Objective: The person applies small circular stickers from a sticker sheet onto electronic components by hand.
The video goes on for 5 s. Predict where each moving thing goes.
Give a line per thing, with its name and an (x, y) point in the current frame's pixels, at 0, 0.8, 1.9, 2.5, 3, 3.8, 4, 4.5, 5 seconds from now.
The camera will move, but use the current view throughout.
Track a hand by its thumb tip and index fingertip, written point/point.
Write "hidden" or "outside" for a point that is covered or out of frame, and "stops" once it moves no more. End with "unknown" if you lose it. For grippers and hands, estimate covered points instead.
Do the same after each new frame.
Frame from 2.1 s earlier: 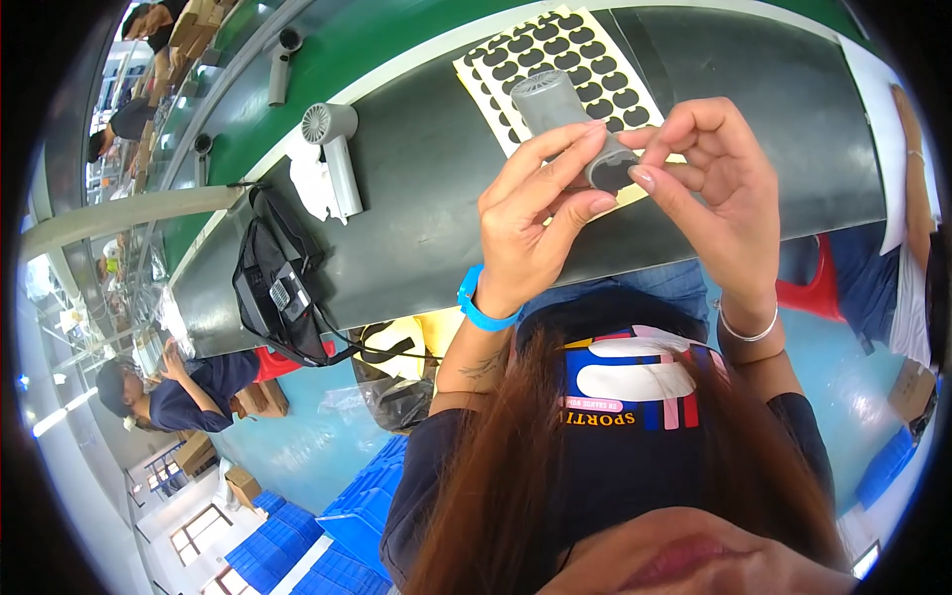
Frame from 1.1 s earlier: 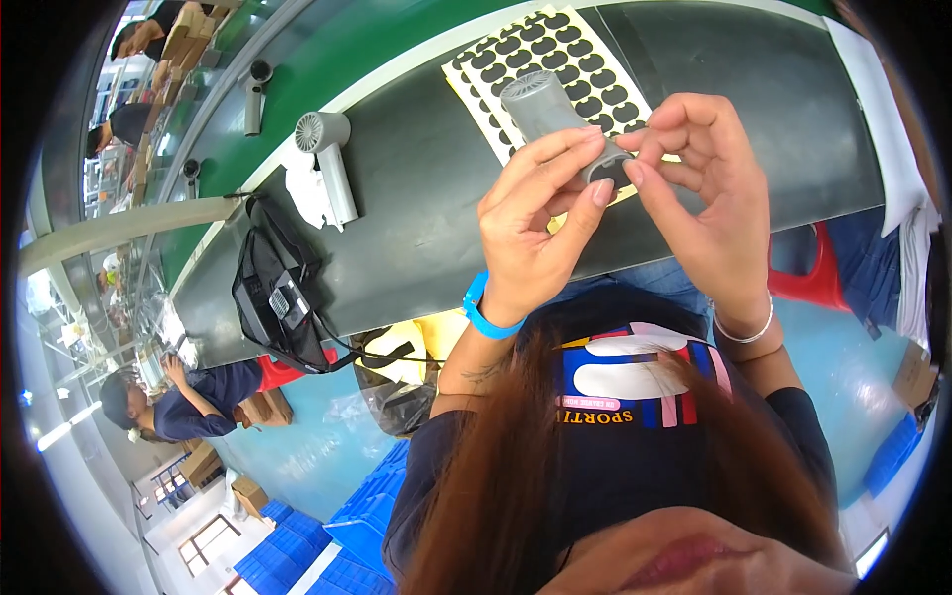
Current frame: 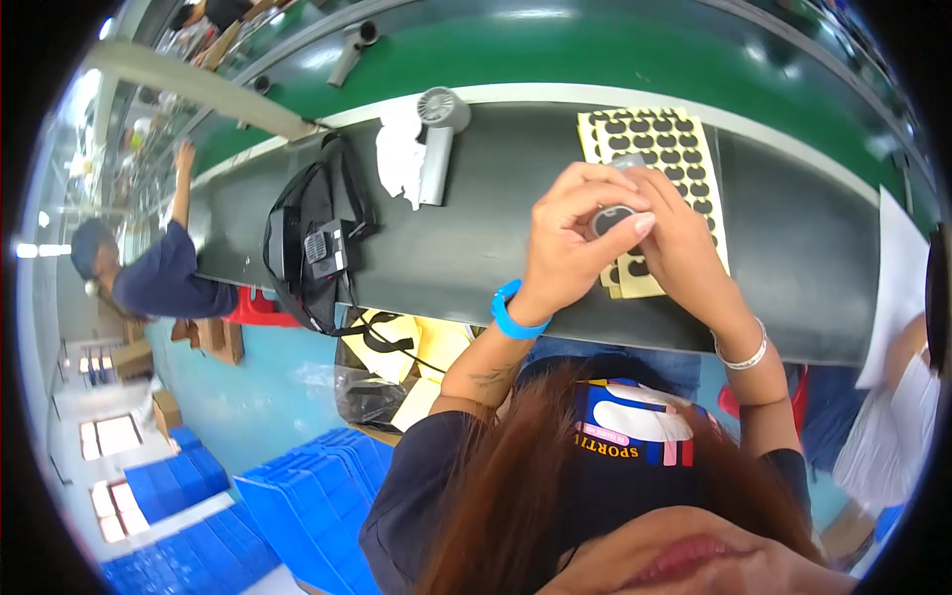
gray handheld fan: (622, 193) (661, 21) outside stops
gray handheld fan: (439, 140) (464, 120) (638, 149) stops
black round sticker: hidden (689, 265) (680, 269) (750, 256) hidden hidden hidden (804, 140) (732, 210)
left hand: (634, 219)/(643, 200) (463, 169)/(442, 140) (655, 244)/(685, 230) (658, 240)/(685, 229) (507, 460)/(469, 174) (286, 410)/(122, 299) (445, 185)/(173, 1) (633, 206)/(648, 187) (583, 191)/(565, 147)
right hand: (634, 222)/(622, 186) (689, 49)/(669, 17) (687, 275)/(696, 268) (752, 283)/(762, 263) unknown

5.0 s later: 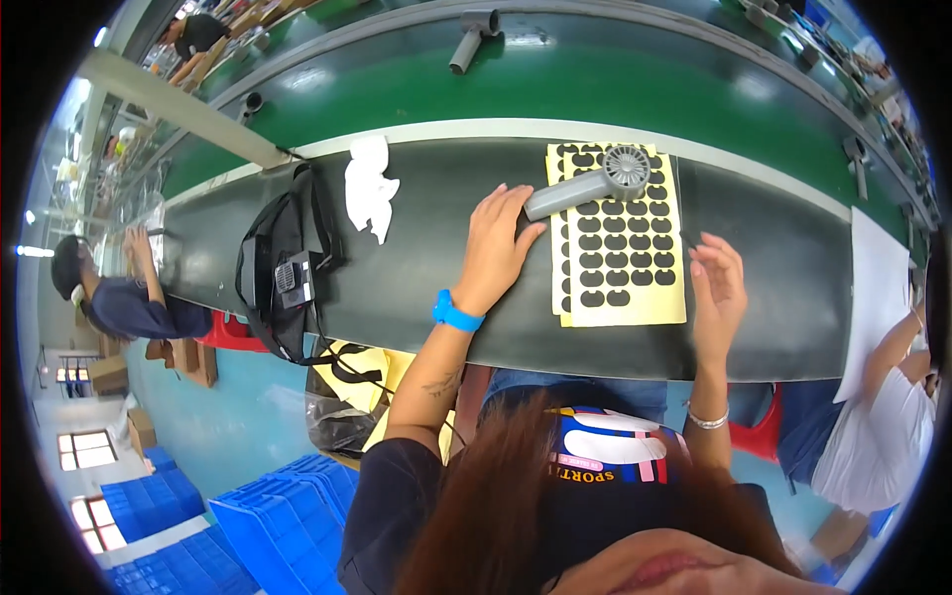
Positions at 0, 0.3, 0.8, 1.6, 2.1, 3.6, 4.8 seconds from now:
gray handheld fan: (592, 184) (623, 181) (645, 182) (651, 185) (623, 196) (619, 173) (619, 173)
black round sticker: (687, 239) (706, 238) (699, 233) (710, 168) hidden (718, 132) hidden
left hand: (540, 226)/(523, 183) (592, 219)/(576, 176) (645, 228)/(638, 178) (634, 207)/(649, 192) (586, 237)/(580, 204) outside (698, 292)/(739, 257)
right hand: (696, 266)/(698, 250) (691, 280)/(710, 250) (698, 274)/(710, 247) (666, 235)/(711, 189) (614, 270)/(645, 209) (704, 164)/(719, 139) (686, 173)/(696, 145)

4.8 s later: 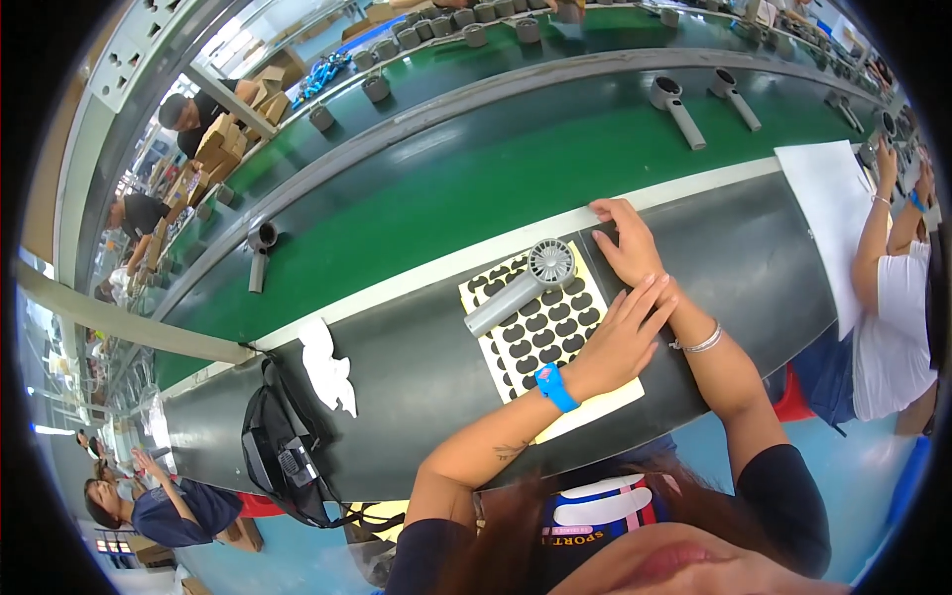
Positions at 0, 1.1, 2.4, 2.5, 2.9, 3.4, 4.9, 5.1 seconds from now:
gray handheld fan: (677, 112) (677, 112) (677, 112) (600, 123) (618, 330) (524, 472) (552, 439) (554, 437)
black round sticker: hidden (583, 204) hidden hidden hidden (600, 370) (590, 430) (590, 430)
left hand: (651, 345)/(675, 297) (650, 343)/(676, 298) (667, 337)/(694, 302) (669, 341)/(698, 312) (565, 328)/(568, 282) (557, 412)/(537, 358) (583, 437)/(585, 393) (582, 436)/(587, 396)
right hand: (598, 234)/(596, 203) (600, 225)/(597, 207) (615, 153)/(636, 120) (615, 147)/(636, 113) (640, 200)/(690, 128) (610, 398)/(613, 370) (610, 425)/(631, 378) unknown

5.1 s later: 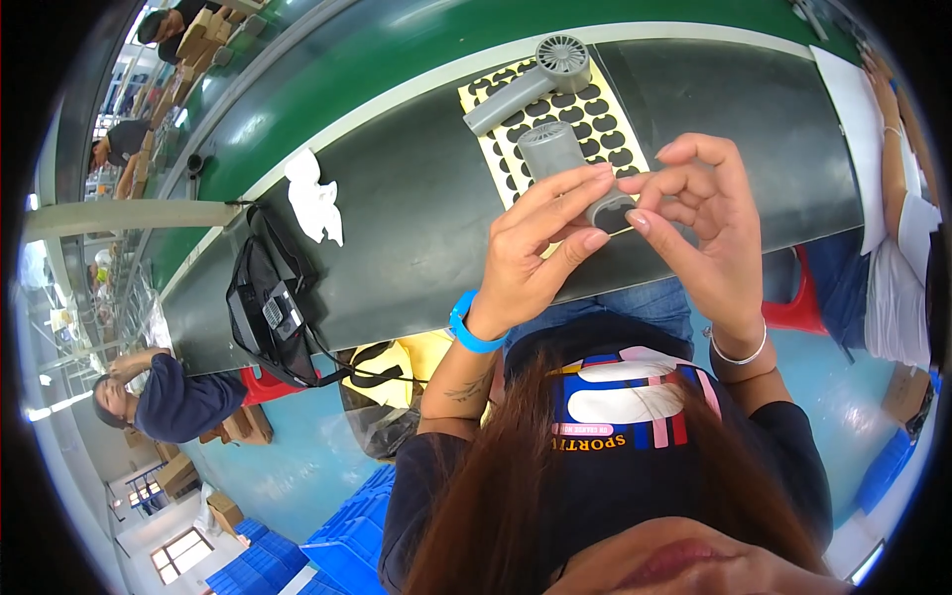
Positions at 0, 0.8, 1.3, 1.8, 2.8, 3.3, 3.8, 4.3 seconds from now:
gray handheld fan: (573, 174) (575, 167) (579, 167) (585, 172) (503, 94) outside outside outside
black round sticker: (613, 217) (612, 216) (618, 218) (624, 223) (523, 159) (457, 7) hidden hidden
left hand: (601, 234)/(608, 180) (603, 232)/(608, 182) (605, 233)/(612, 182) (611, 239)/(621, 191) (557, 189)/(533, 120) (480, 10)/outside (473, 10)/(484, 3) (477, 10)/outside

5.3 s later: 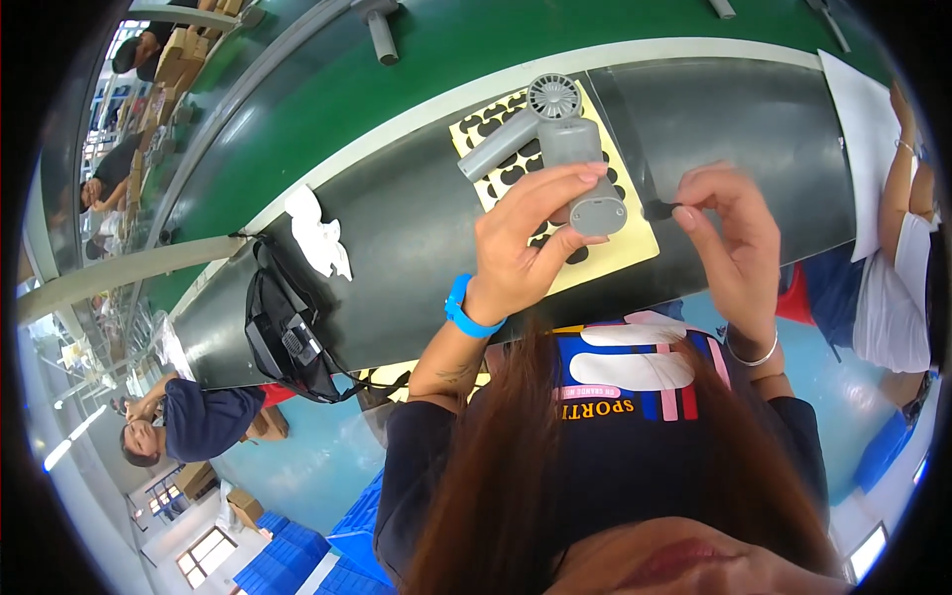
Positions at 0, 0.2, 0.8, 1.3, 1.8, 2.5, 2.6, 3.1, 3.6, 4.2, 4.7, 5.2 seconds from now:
gray handheld fan: (580, 171) (570, 189) (570, 190) (576, 190) (576, 190) (574, 191) (575, 191) (580, 192) (561, 198) (453, 18) outside outside
gray handheld fan: (721, 7) (721, 7) (721, 7) (721, 7) (721, 7) (721, 7) (721, 7) (721, 7) (721, 7) (721, 7) (721, 7) outside
black round sticker: (659, 211) (649, 221) (611, 229) (616, 232) (615, 234) (613, 236) (613, 237) (623, 242) (599, 245) (456, 23) hidden hidden
black round sticker: hidden hidden hidden hidden hidden hidden hidden hidden hidden (589, 223) (592, 224) (629, 212)
left hand: (593, 227)/(593, 179) (584, 233)/(583, 186) (604, 251)/(601, 196) (615, 258)/(608, 197) (608, 248)/(610, 203) (606, 246)/(609, 209) (605, 245)/(609, 209) (612, 249)/(616, 214) (586, 256)/(585, 217) (472, 27)/(462, 8) (499, 24)/(483, 3) outside
right hand: (680, 210)/(685, 201) (673, 219)/(679, 208) (635, 229)/(643, 166) (641, 230)/(653, 173) (641, 233)/(654, 177) (638, 236)/(655, 185) (639, 237)/(653, 188) (654, 240)/(660, 184) (659, 219)/(670, 157) (601, 229)/(607, 213) (601, 230)/(608, 223) (645, 218)/(648, 211)

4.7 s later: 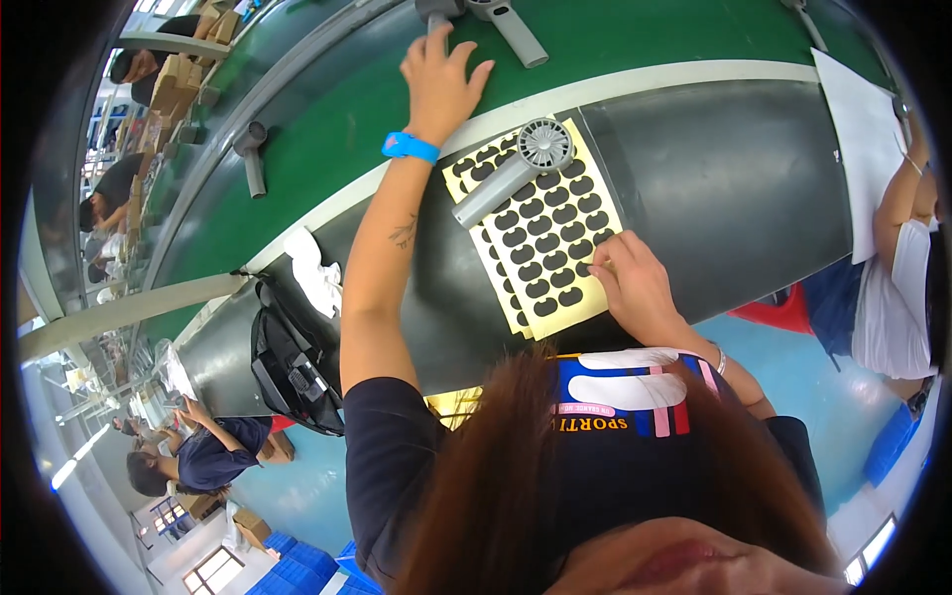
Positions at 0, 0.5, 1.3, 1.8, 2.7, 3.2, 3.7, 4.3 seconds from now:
gray handheld fan: (507, 24) (506, 1) (560, 255) (560, 256) (559, 257) (560, 258) (564, 258) (536, 269)
black round sticker: (586, 268) (619, 255) (600, 299) (603, 307) (601, 306) (602, 309) (612, 308) (545, 304)
left hand: (486, 59)/(469, 37) (480, 5)/(464, 0) (579, 306)/(586, 266) (596, 324)/(593, 268) (593, 319)/(595, 271) (594, 316)/(596, 276) (602, 320)/(605, 282) (534, 306)/(549, 268)
right hand: (596, 269)/(603, 262) (639, 259)/(641, 252) (627, 300)/(641, 253) (626, 304)/(641, 260) (628, 302)/(638, 259) (628, 307)/(639, 268) (642, 308)/(646, 262) (638, 259)/(648, 222)

